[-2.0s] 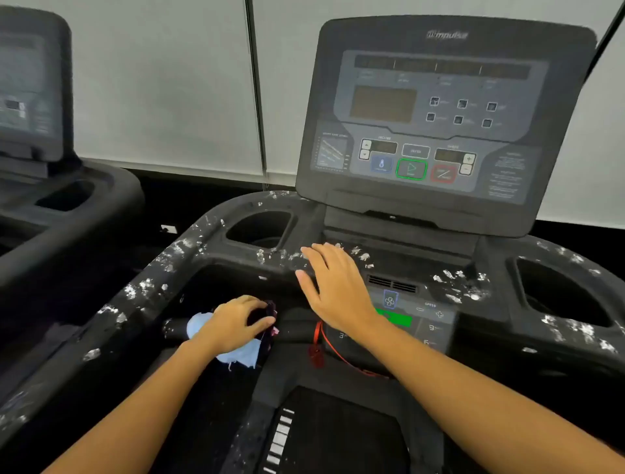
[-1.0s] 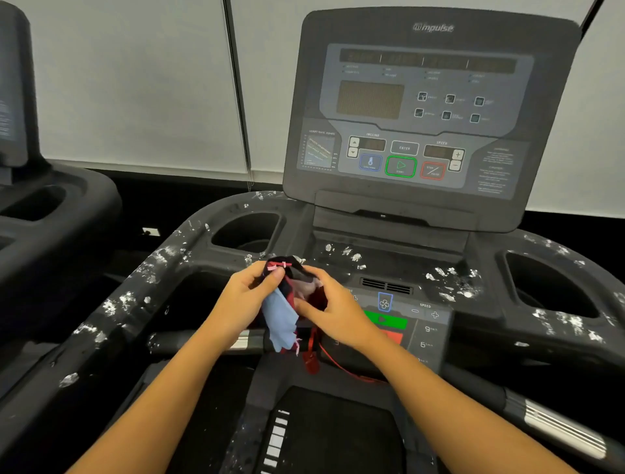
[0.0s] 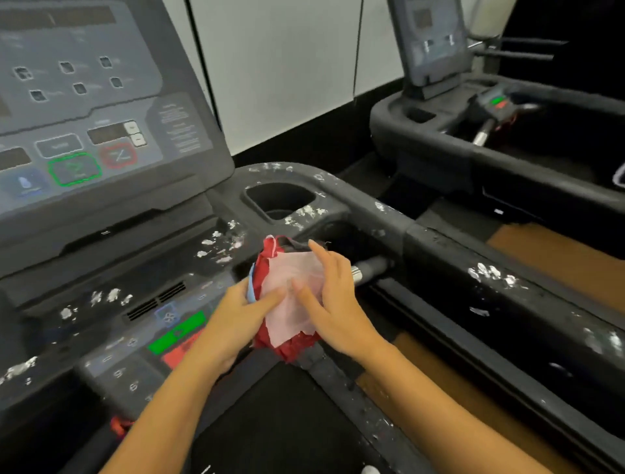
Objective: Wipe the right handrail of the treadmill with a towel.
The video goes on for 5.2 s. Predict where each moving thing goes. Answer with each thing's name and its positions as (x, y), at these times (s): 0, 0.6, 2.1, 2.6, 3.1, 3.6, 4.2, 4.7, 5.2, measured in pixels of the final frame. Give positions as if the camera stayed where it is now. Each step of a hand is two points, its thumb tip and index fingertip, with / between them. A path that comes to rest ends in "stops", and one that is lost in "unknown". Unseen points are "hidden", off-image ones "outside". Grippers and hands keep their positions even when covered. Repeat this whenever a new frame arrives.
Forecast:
multicolored patchwork towel: (288, 298) (465, 296) outside outside outside outside outside outside outside
left hand: (284, 290)/(289, 277) (468, 265)/(471, 263) (592, 359)/(594, 307) (596, 356)/(598, 305) (596, 357)/(596, 305) (594, 356)/(595, 306) (595, 356)/(597, 305) (577, 346)/(582, 289) (563, 345)/(574, 292)
right hand: (292, 282)/(307, 240) (455, 297)/(478, 249) outside outside outside outside outside outside (618, 319)/(624, 348)

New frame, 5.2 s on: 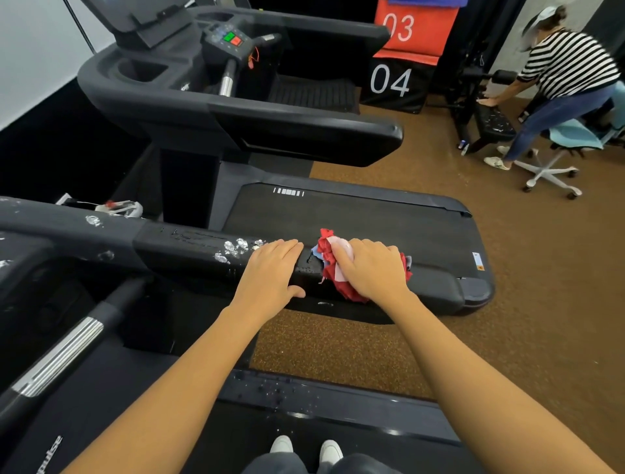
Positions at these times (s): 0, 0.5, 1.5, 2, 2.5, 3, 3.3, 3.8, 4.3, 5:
multicolored patchwork towel: (357, 264) (360, 270) (360, 265) (378, 277) (375, 264) (319, 270) (300, 259) (317, 275) (318, 281) (318, 273)
left hand: (311, 286)/(304, 233) (309, 286)/(302, 234) (309, 286)/(301, 234) (310, 284)/(303, 234) (377, 263)/(353, 226) (328, 247)/(307, 227) (303, 276)/(303, 227) (349, 289)/(349, 266) (348, 296)/(351, 268) (354, 280)/(351, 262)
right hand: (339, 241)/(353, 260) (338, 256)/(345, 257) (346, 243)/(356, 263) (366, 252)/(359, 275) (392, 244)/(365, 241) (353, 249)/(330, 247) (379, 240)/(373, 243) (375, 248)/(378, 269) stops

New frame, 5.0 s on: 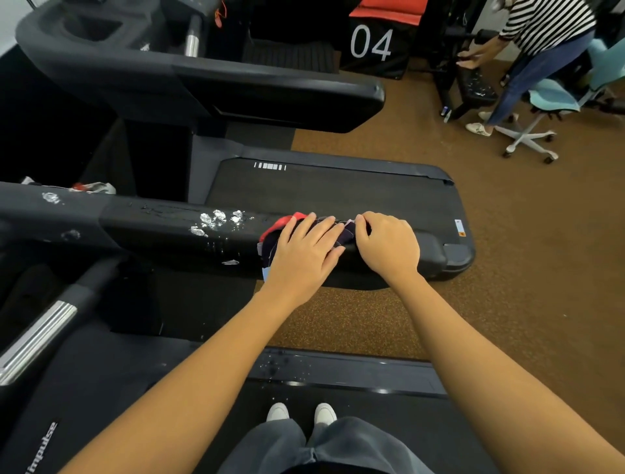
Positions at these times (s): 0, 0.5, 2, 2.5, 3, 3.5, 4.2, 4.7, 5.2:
multicolored patchwork towel: (301, 241) (276, 242) (310, 277) (286, 267) (288, 264) (281, 245) (276, 238) (282, 247) (302, 229)
left hand: (338, 246)/(334, 229) (314, 228)/(310, 220) (295, 281)/(343, 274) (279, 278)/(306, 250) (292, 263)/(307, 236) (268, 221)/(270, 208) (299, 205)/(280, 219) (308, 233)/(299, 225) (283, 183)/(293, 200)
right hand: (360, 215)/(362, 234) (360, 215)/(362, 235) (362, 216)/(363, 234) (361, 215)/(361, 232) (362, 215)/(361, 232) (361, 215)/(363, 234) (361, 214)/(362, 232) (360, 214)/(359, 227) (300, 217)/(307, 190)

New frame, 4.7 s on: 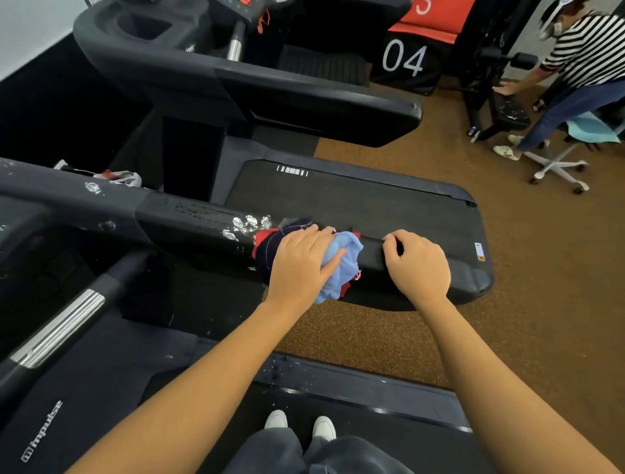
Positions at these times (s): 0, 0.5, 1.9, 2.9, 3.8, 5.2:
multicolored patchwork towel: (311, 259) (339, 246) (309, 249) (289, 255) (284, 235) (271, 238)
left hand: (339, 249)/(329, 239) (324, 198)/(329, 215) (192, 212)/(192, 194) (192, 214)/(194, 198) stops
right hand: (392, 234)/(389, 246) (342, 236)/(350, 208) (283, 245)/(288, 221) (264, 259)/(264, 231) (253, 226)/(256, 223) (242, 238)/(248, 218)

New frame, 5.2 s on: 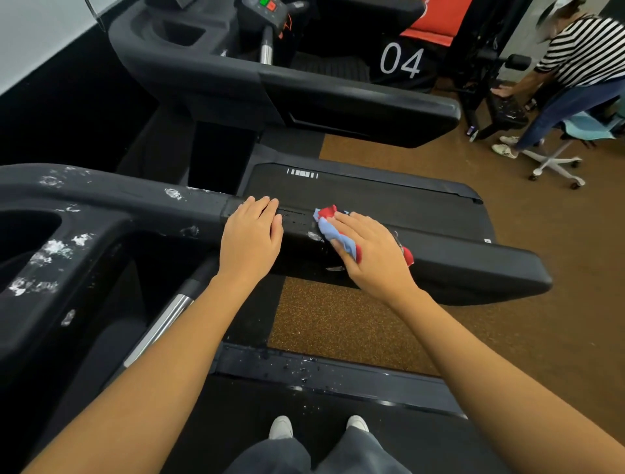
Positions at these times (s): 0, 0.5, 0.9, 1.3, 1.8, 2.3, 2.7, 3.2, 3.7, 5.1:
multicolored patchwork towel: (357, 237) (354, 243) (336, 244) (386, 251) (347, 256) (333, 234) (302, 224) (325, 239) (301, 247) (297, 255)
left hand: (275, 218)/(270, 204) (275, 218)/(271, 204) (274, 218)/(270, 203) (278, 213)/(272, 195) (360, 250)/(322, 203) (356, 238)/(338, 226) (320, 214)/(311, 204) (338, 230)/(328, 232) (311, 239)/(288, 221) (294, 242)/(265, 259)
right hand: (333, 239)/(330, 219) (333, 255)/(327, 229) (316, 260)/(307, 234) (395, 228)/(378, 241) (361, 230)/(336, 229) (395, 208)/(393, 231) (390, 213)/(396, 241) (387, 215)/(393, 242) (389, 215)/(395, 243) (384, 221)/(387, 231)

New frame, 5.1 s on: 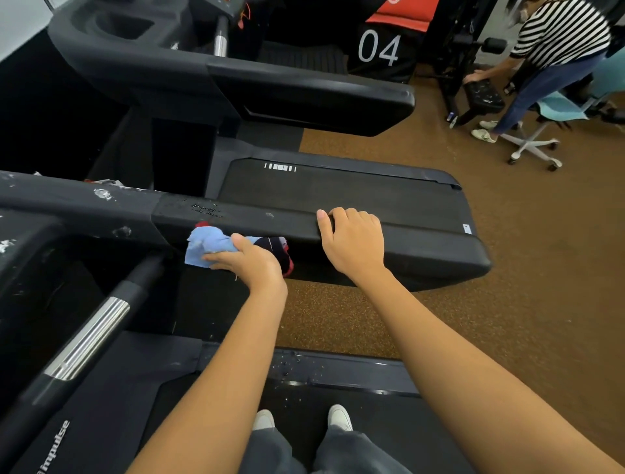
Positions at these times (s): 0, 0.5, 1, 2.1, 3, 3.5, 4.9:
multicolored patchwork towel: (237, 250) (282, 253) (226, 226) (244, 219) (212, 221) (242, 232) (194, 247)
left hand: (231, 238)/(205, 256) (284, 240)/(269, 258) (209, 214)/(211, 205) (276, 221)/(269, 210) (242, 206)/(241, 208) (269, 237)/(266, 221) (198, 218)/(199, 247)

